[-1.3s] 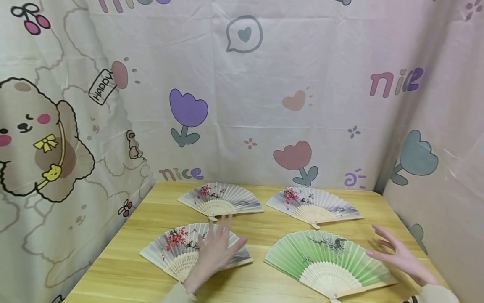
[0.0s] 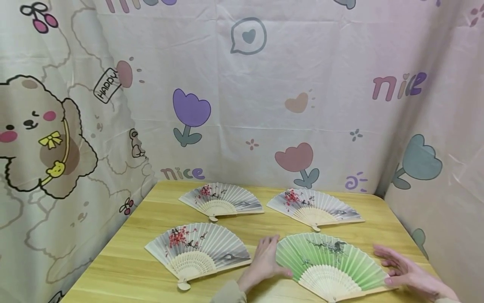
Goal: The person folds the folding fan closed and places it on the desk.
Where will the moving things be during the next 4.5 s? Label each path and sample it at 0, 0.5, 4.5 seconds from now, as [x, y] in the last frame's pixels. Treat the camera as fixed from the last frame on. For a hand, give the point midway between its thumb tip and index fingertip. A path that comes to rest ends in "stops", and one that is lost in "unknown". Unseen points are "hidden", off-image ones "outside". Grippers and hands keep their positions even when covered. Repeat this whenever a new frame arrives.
green folding fan: [328, 263] [327, 263] [314, 220]
left hand: [282, 259] [281, 259] [262, 227]
right hand: [380, 266] [377, 267] [338, 241]

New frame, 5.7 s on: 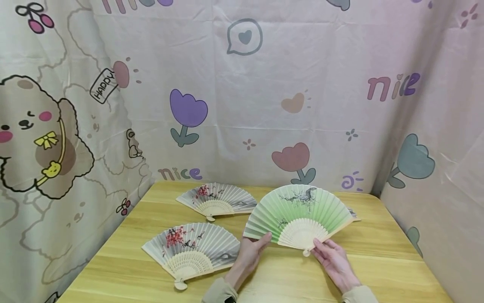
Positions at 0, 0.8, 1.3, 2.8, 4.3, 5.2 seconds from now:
green folding fan: [301, 217] [297, 220] [295, 221] [293, 223] [291, 223] [289, 226]
left hand: [265, 229] [271, 241] [273, 242] [273, 237] [270, 234] [270, 233]
right hand: [313, 242] [306, 246] [305, 246] [303, 246] [300, 243] [297, 245]

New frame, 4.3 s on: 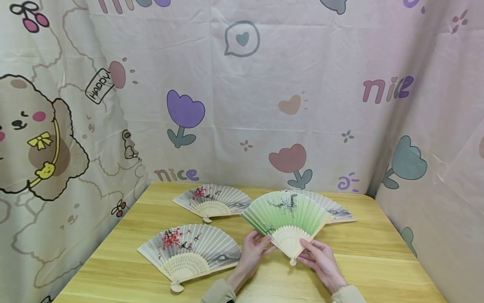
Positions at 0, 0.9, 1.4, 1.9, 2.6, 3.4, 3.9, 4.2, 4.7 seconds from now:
green folding fan: [288, 224] [286, 227] [285, 228] [284, 229] [284, 230] [284, 233] [283, 234] [281, 234] [279, 236]
right hand: [297, 244] [294, 246] [292, 246] [290, 247] [288, 246] [285, 250] stops

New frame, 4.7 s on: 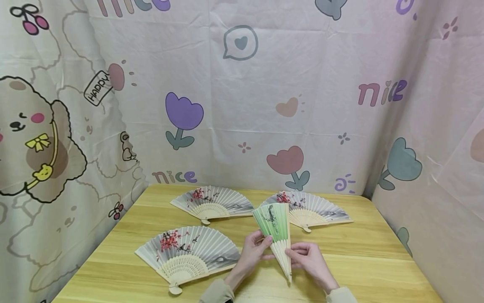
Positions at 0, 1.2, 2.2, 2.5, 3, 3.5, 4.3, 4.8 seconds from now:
green folding fan: [278, 237] [275, 238] [273, 240] [273, 241] [273, 244] [272, 245] [273, 249] [282, 254]
right hand: [282, 253] [280, 259] [280, 264] [279, 265] [279, 267] [277, 270] [278, 272] [288, 277]

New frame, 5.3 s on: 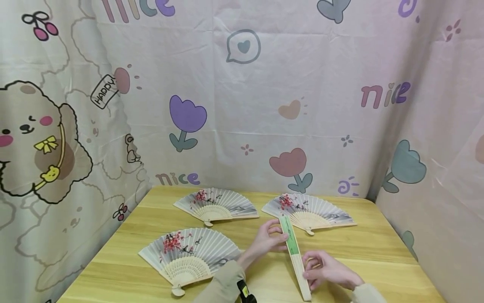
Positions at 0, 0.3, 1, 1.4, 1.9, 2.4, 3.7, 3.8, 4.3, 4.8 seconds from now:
green folding fan: [295, 254] [304, 259] [316, 265] [317, 269] stops
left hand: [284, 233] [291, 233] [302, 241] [305, 247] [304, 248] [304, 248] [295, 232] [293, 230] [289, 229] [289, 229]
right hand: [301, 276] [309, 279] [322, 287] [324, 290] [324, 291] [323, 291] [323, 244] [325, 241] [328, 235] [320, 229]

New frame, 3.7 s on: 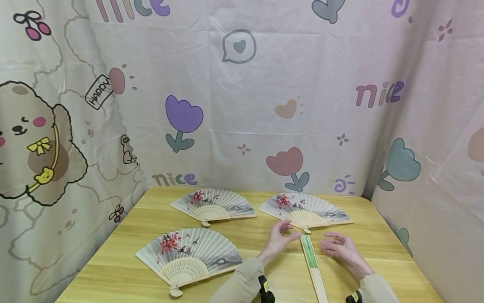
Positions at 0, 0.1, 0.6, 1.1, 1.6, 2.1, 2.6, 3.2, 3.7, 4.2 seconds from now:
grey folding fan with red blossoms: [306, 210] [306, 210] [306, 210] [306, 210] [306, 211] [304, 210] [301, 207] [296, 206] [291, 203] [285, 203]
left hand: [292, 231] [291, 229] [287, 227] [286, 228] [287, 228] [287, 228] [281, 221] [276, 218] [270, 217] [263, 219]
right hand: [320, 242] [322, 240] [325, 233] [317, 227] [316, 225] [315, 225] [311, 227] [310, 227] [306, 227] [302, 231]

